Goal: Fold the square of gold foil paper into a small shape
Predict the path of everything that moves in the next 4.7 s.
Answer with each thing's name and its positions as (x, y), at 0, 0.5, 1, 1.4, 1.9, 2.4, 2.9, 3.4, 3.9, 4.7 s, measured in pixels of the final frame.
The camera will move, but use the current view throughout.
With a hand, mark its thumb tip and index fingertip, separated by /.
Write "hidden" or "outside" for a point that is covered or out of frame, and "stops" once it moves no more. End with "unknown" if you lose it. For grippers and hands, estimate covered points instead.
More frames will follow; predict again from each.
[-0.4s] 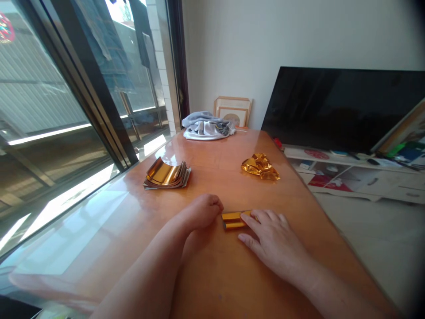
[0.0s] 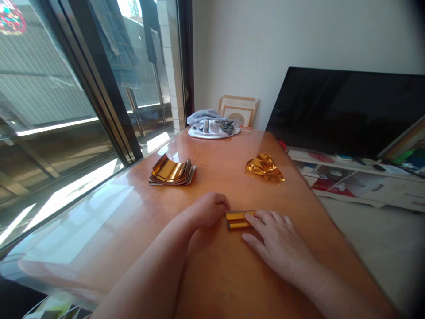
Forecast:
gold foil paper sheet: (240, 221) (241, 221) (241, 220) (247, 219) (249, 218) (250, 218) (251, 218) (249, 220) (245, 219) (243, 221)
left hand: (221, 209)/(229, 212) (226, 213)/(229, 218) (236, 214)/(230, 213) (237, 212)/(240, 215) (239, 211)/(247, 212) (242, 212)/(249, 214) (244, 212)/(250, 216) (243, 212)/(248, 217) (234, 214)/(241, 219) (236, 216)/(239, 217)
right hand: (247, 235)/(246, 218) (247, 234)/(246, 217) (248, 235)/(246, 219) (271, 214)/(263, 212) (268, 213)/(260, 214) (270, 212)/(264, 220) (272, 212)/(264, 217) (264, 215)/(255, 210) (262, 216)/(255, 216) (255, 218)/(250, 217)

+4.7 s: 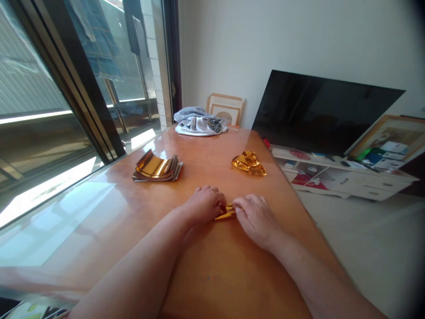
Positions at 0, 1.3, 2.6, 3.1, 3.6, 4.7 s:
left hand: (221, 208)/(224, 209) (230, 215)/(233, 217) (229, 223)/(233, 222) (228, 226)/(237, 223) (238, 249)/(240, 220) (235, 247)/(237, 224)
right hand: (238, 209)/(234, 208) (241, 209)/(235, 207) (234, 242)/(233, 210) (235, 261)/(235, 209) (235, 266)/(234, 210) (240, 263)/(240, 215)

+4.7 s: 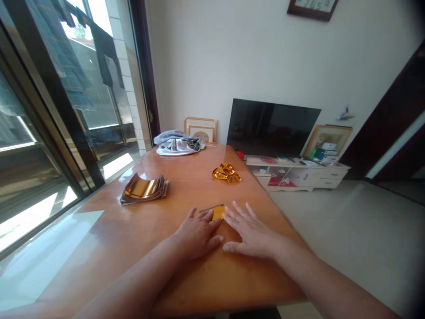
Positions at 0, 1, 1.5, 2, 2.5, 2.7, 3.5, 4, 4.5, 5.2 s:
left hand: (223, 240)/(223, 223) (217, 233)/(219, 224) (210, 224)/(213, 227) (207, 222)/(209, 224) (202, 222)/(207, 222) (201, 220)/(207, 221) (207, 222)/(206, 220) (206, 220)/(206, 220) (210, 223)/(206, 220) (210, 223)/(206, 220)
right hand: (228, 250)/(224, 215) (228, 233)/(221, 223) (227, 227)/(218, 224) (224, 230)/(218, 221) (217, 238)/(209, 226) (211, 244)/(207, 229) (209, 260)/(210, 229) (222, 227)/(219, 228) (219, 224)/(223, 222) (233, 220)/(237, 216)

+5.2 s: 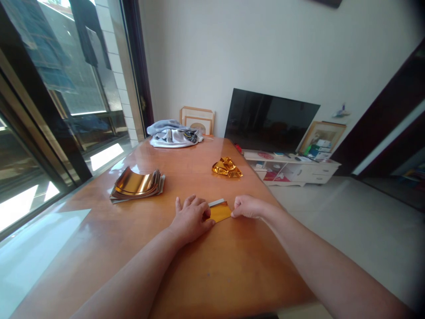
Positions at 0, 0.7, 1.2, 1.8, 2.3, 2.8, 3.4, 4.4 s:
gold foil paper sheet: (218, 211) (213, 214) (209, 215) (207, 215) (213, 214) (213, 214) (209, 214) (208, 215)
left hand: (212, 223)/(207, 219) (209, 223)/(209, 220) (200, 218)/(205, 218) (198, 216)/(204, 218) (205, 217)/(204, 217) (203, 218)/(204, 218) (200, 217)/(204, 216) (198, 217)/(204, 217)
right hand: (235, 218)/(240, 214) (222, 222)/(222, 223) (217, 226)/(221, 224) unknown

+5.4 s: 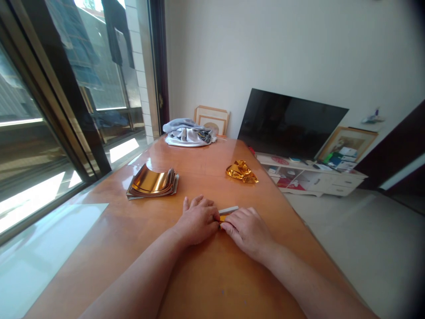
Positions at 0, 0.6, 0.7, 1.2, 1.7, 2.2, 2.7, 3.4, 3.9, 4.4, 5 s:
left hand: (217, 225)/(219, 222) (211, 225)/(219, 223) (211, 225)/(218, 222) (209, 225)/(217, 221) (211, 224)/(217, 218) (216, 230)/(219, 230) (216, 230)/(218, 230) (217, 229)/(218, 228) (217, 230)/(219, 225) (218, 230)/(217, 230) (223, 229)/(227, 228)
right hand: (224, 225)/(225, 227) (229, 229)/(228, 229) (228, 229)/(228, 230) (230, 220)/(230, 223) (230, 220)/(231, 215) (231, 219)/(231, 221) stops

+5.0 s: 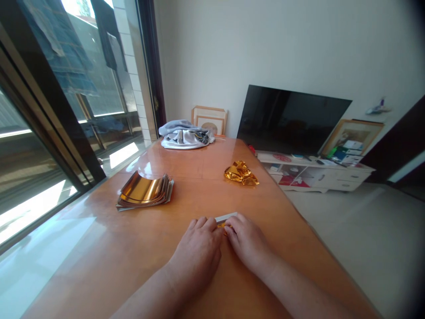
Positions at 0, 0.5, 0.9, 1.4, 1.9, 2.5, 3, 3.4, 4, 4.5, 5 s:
gold foil paper sheet: (222, 222) (224, 221) (225, 222) (232, 228) (234, 225) (237, 226) stops
left hand: (219, 243)/(224, 240) (219, 241)/(229, 238) (222, 241)/(227, 242) (223, 241)/(228, 243) (223, 242)/(230, 241) (228, 242)/(235, 240) (232, 243)/(233, 240) (234, 244)/(233, 241) (235, 241)/(234, 243) (235, 239)/(234, 240) (232, 239)/(233, 239)
right hand: (231, 228)/(227, 231) (229, 228)/(226, 229) (230, 227)/(229, 229) (245, 232)/(237, 232) (245, 247)/(229, 238) (250, 254)/(238, 250) (250, 257)/(239, 252) (255, 244)/(253, 250) (245, 220)/(247, 225) stops

